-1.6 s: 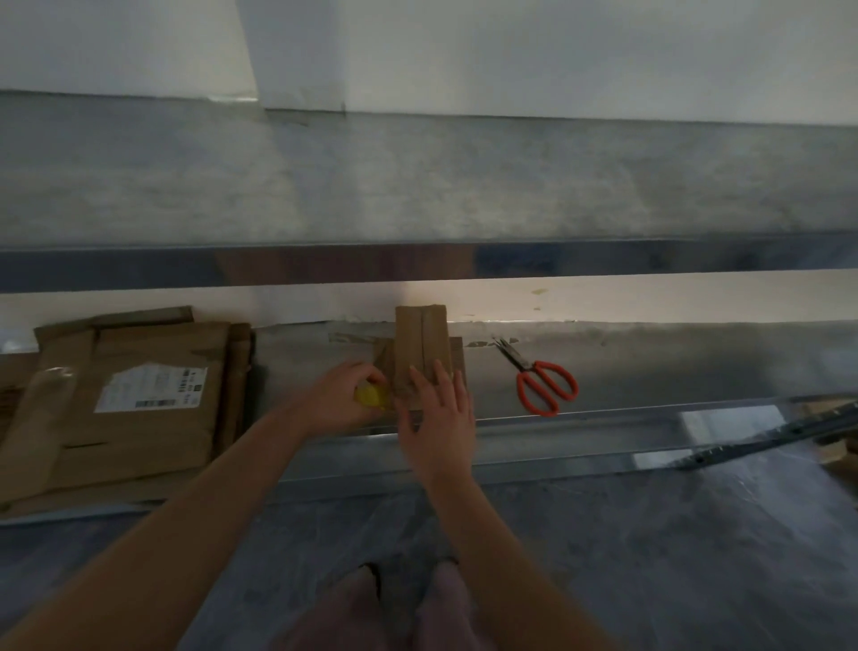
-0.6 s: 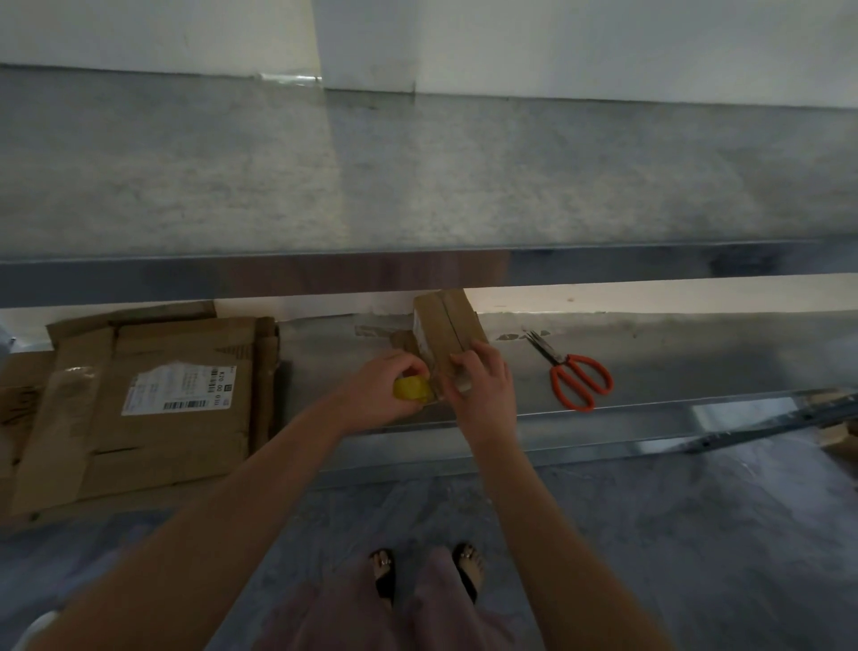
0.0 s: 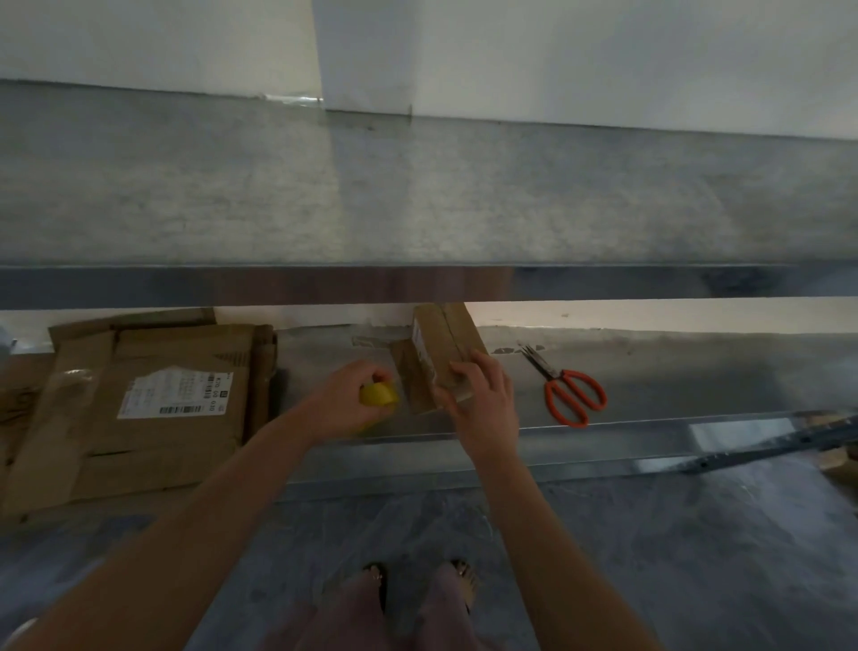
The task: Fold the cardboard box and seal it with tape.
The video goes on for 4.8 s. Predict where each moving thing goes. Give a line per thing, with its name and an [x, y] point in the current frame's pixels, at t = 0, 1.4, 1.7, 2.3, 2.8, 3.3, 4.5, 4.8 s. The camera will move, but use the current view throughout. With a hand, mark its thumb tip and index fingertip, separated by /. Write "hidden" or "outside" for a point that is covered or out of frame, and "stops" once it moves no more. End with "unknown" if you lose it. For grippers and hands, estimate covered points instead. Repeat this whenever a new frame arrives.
small brown cardboard box: [445, 352] [446, 356] [446, 356] [446, 356] [446, 356] [457, 360] stops
yellow tape roll: [378, 395] [317, 389] [326, 397] stops
left hand: [393, 410]/[394, 384] [333, 418]/[334, 404] [345, 427]/[346, 394] [355, 431]/[355, 378] [443, 416]/[428, 363] [453, 400]/[437, 366] [461, 410]/[458, 378] [456, 404]/[457, 376]
right hand: [436, 390]/[452, 366] [376, 440]/[368, 443] [383, 437]/[376, 446] [385, 431]/[398, 433] [492, 407]/[505, 361] [480, 400]/[479, 370] [489, 396]/[502, 384] [500, 400]/[503, 391]

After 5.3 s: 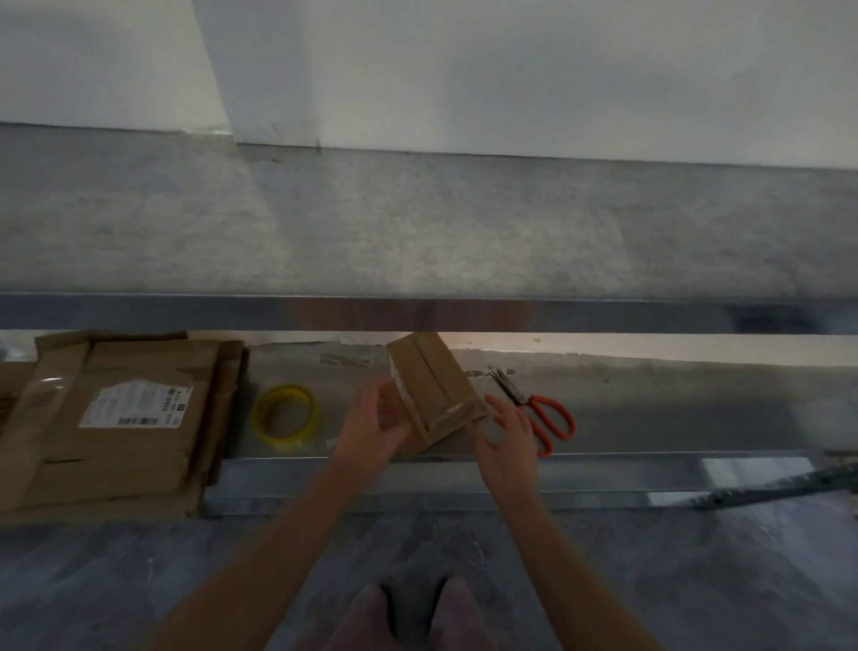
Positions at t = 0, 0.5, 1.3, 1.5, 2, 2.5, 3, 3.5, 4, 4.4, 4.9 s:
yellow tape roll: [286, 416] [286, 416] [286, 416] [286, 416] [286, 416] [278, 417] [348, 446] [379, 424] [363, 409] [370, 425] [373, 414]
left hand: [416, 423]/[400, 384] [408, 413]/[395, 362] [430, 431]/[416, 382] [417, 424]/[407, 374] [287, 465]/[289, 436] [267, 445]/[290, 423] [365, 463]/[363, 426] [399, 429]/[390, 394] [381, 415]/[376, 393] [392, 418]/[389, 403] [393, 419]/[398, 389]
right hand: [469, 422]/[485, 399] [446, 436]/[480, 405] [440, 423]/[455, 384] [441, 413]/[456, 377] [337, 456]/[344, 420] [334, 445]/[337, 446] [421, 447]/[422, 443] [489, 397]/[493, 394] [484, 400]/[488, 398] [466, 404]/[469, 397] [444, 432]/[449, 395]

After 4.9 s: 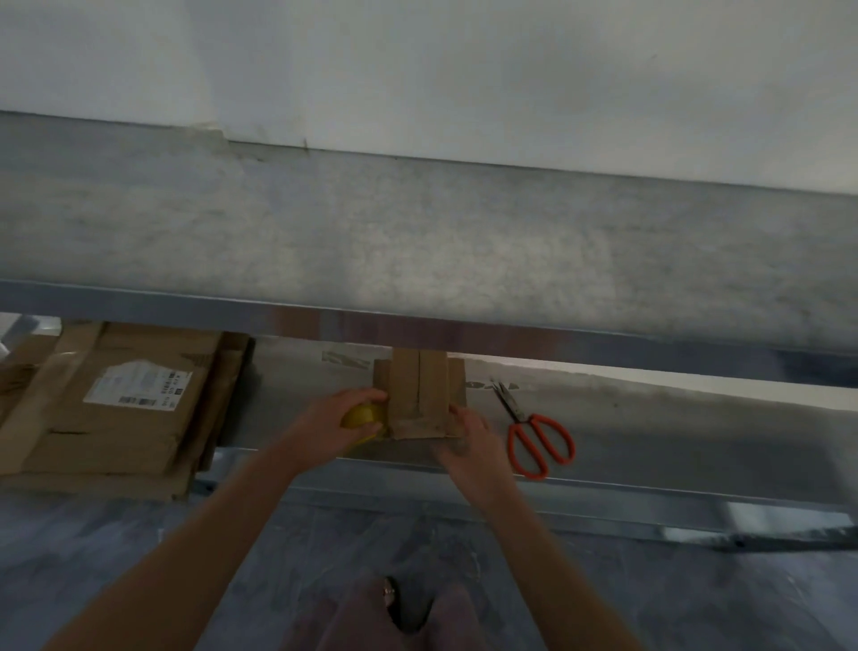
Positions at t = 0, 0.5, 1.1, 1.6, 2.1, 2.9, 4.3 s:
yellow tape roll: [362, 417] [345, 422] [329, 422] [325, 425] [331, 427] [327, 412] [329, 413]
red-handled scissors: [530, 431] [530, 431] [530, 431] [530, 431] [530, 431] [522, 446] [366, 473]
left hand: [380, 425]/[388, 394] [358, 435]/[356, 410] [344, 425]/[345, 403] [342, 431]/[343, 408] [350, 437]/[352, 415] [344, 426]/[345, 407] [337, 429]/[338, 413]
right hand: [432, 443]/[442, 405] [417, 404]/[426, 382] [416, 405]/[424, 384] [416, 403]/[423, 384] [475, 422]/[478, 396] [521, 469]/[542, 457] [359, 466]/[363, 490]

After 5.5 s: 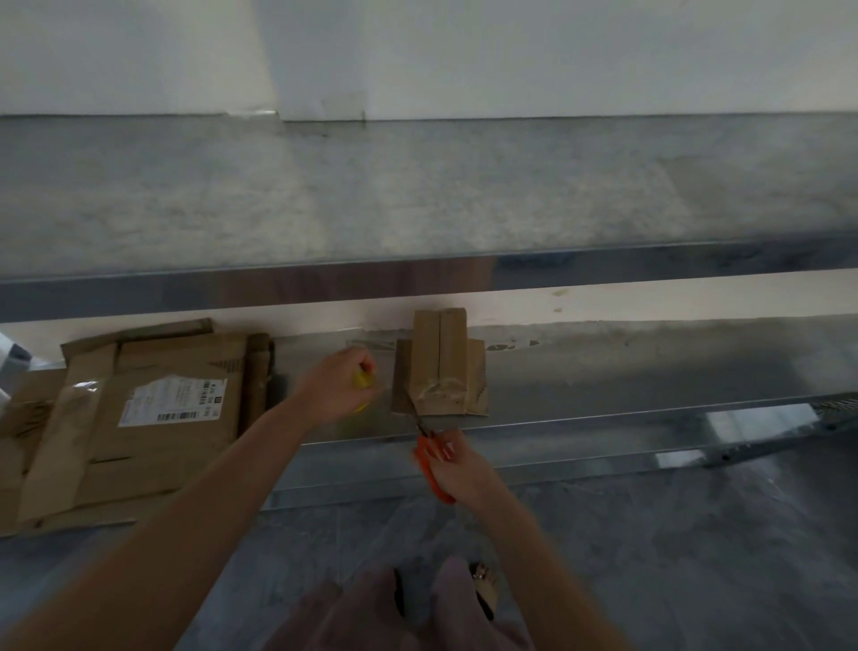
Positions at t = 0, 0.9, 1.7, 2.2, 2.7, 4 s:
yellow tape roll: [361, 384] [370, 407] [374, 421] [337, 436] [321, 424] [313, 405]
red-handled scissors: [428, 450] [553, 439] [560, 385] stops
left hand: [380, 391]/[373, 374] [387, 418]/[382, 404] [396, 425]/[385, 412] [357, 450]/[344, 429] [328, 434]/[339, 403] [374, 426]/[365, 381]
right hand: [409, 439]/[427, 442] [540, 442]/[557, 423] [524, 444]/[530, 415] [358, 442]/[368, 427] [359, 417]/[360, 420] [401, 436]/[407, 399]

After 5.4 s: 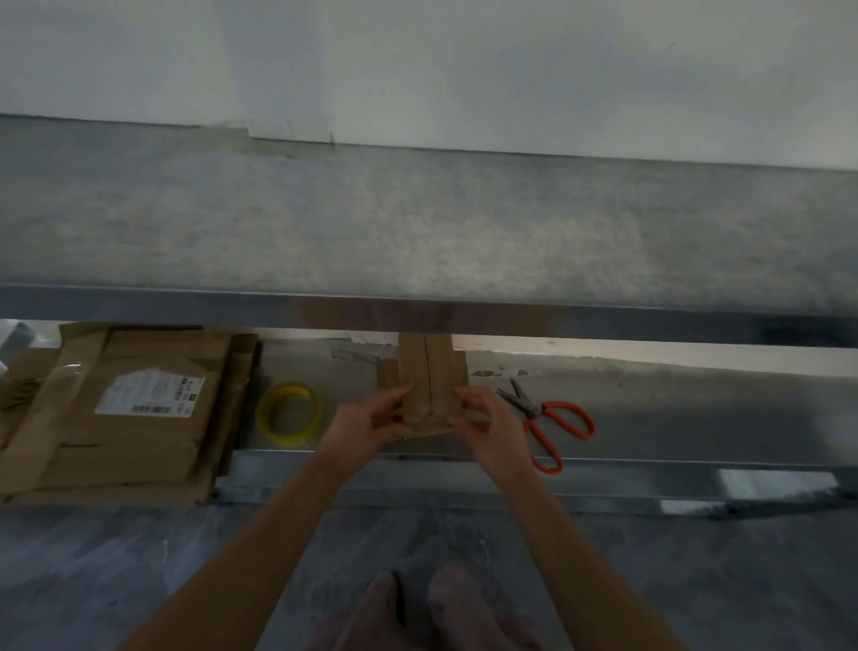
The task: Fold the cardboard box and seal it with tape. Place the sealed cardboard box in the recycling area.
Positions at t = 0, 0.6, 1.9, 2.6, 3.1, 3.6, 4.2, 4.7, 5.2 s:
small brown cardboard box: [426, 381] [440, 387] [438, 405] [466, 396] [666, 425] outside outside outside outside
left hand: [408, 432]/[412, 384] [418, 368]/[402, 333] [404, 433]/[379, 392] [384, 453]/[381, 414] [553, 459]/[543, 406] outside/[834, 465] outside outside outside
right hand: [449, 420]/[454, 395] [437, 414]/[483, 397] [444, 461]/[483, 413] [464, 444]/[488, 417] [647, 478]/[673, 453] outside outside outside outside

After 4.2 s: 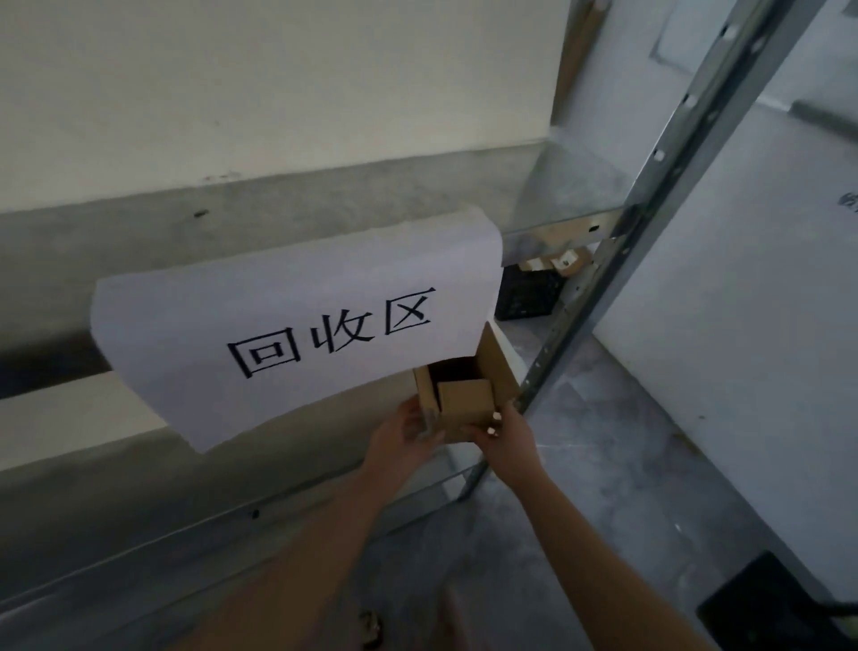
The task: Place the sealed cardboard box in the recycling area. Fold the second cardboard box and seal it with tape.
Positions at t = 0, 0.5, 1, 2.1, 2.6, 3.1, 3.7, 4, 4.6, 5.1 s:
small brown cardboard box: [464, 387] [450, 388] [444, 406] hidden hidden hidden hidden hidden hidden hidden
left hand: [447, 436]/[431, 402] [436, 431]/[423, 415] [312, 531]/[302, 489] unknown
right hand: [462, 429]/[479, 403] [457, 423]/[474, 391] [392, 512]/[392, 461] outside outside outside outside outside outside outside

